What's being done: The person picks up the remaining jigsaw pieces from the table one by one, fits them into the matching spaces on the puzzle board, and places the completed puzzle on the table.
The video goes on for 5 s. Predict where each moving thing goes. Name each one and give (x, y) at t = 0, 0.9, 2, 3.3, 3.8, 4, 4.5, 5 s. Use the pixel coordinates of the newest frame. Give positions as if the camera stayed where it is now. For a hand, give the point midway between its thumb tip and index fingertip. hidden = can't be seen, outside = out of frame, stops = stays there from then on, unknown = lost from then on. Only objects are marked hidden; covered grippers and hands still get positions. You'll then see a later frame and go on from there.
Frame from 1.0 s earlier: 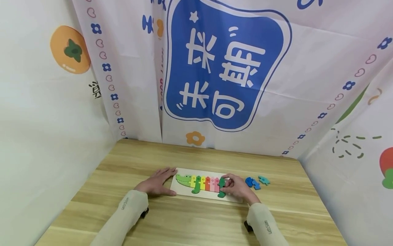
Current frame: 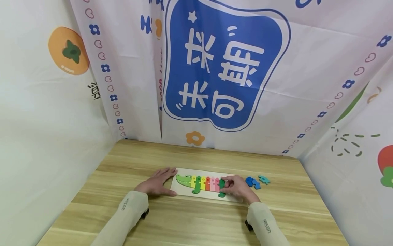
blue body puzzle piece: (257, 184) hidden (257, 184) (253, 178) (252, 176) (250, 176) (252, 173) (247, 175)
right hand: (215, 184) (229, 184) (247, 183) (249, 175) (248, 175) (246, 175) (245, 174) (242, 174)

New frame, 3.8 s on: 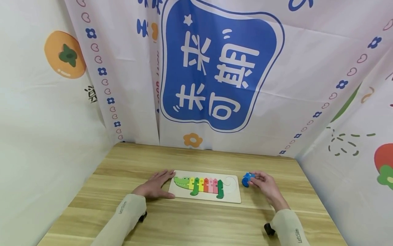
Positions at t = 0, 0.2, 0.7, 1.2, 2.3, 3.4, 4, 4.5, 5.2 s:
blue body puzzle piece: (249, 177) (248, 176) (249, 174) (245, 176) (227, 187) stops
right hand: (245, 175) (244, 175) (243, 174) (240, 175) (221, 184) (220, 186) (226, 187) (229, 189) (232, 184)

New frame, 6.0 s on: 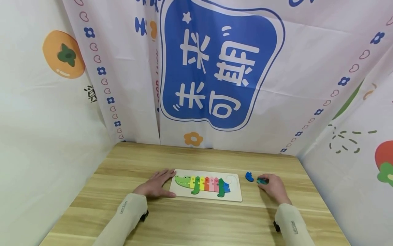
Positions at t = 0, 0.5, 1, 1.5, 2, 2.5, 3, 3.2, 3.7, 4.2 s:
teal puzzle piece: (262, 181) (260, 180) (260, 182) (259, 183) (257, 186) (249, 183) (242, 185) (237, 186) (233, 186) (232, 186)
right hand: (253, 181) (251, 180) (252, 182) (251, 183) (249, 182) (244, 180) (238, 181) (234, 182) (228, 183) (228, 183)

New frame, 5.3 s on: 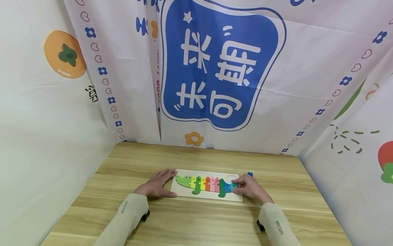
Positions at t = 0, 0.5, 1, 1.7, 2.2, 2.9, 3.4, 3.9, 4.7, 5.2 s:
dark blue tail puzzle piece: (250, 174) (250, 174) (249, 177) (247, 180) (245, 173) (240, 168) (240, 168) (242, 167) (238, 167) (236, 168)
right hand: (227, 186) (227, 185) (238, 175) (240, 180) (238, 173) (236, 168) (235, 166) (236, 165) (233, 166) (232, 167)

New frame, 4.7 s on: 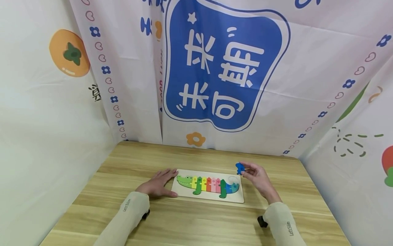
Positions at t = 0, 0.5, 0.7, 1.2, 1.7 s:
dark blue tail puzzle piece: (240, 168) (238, 169) (236, 172) (234, 179) (234, 179)
right hand: (235, 167) (233, 168) (232, 171) (230, 176) (229, 178)

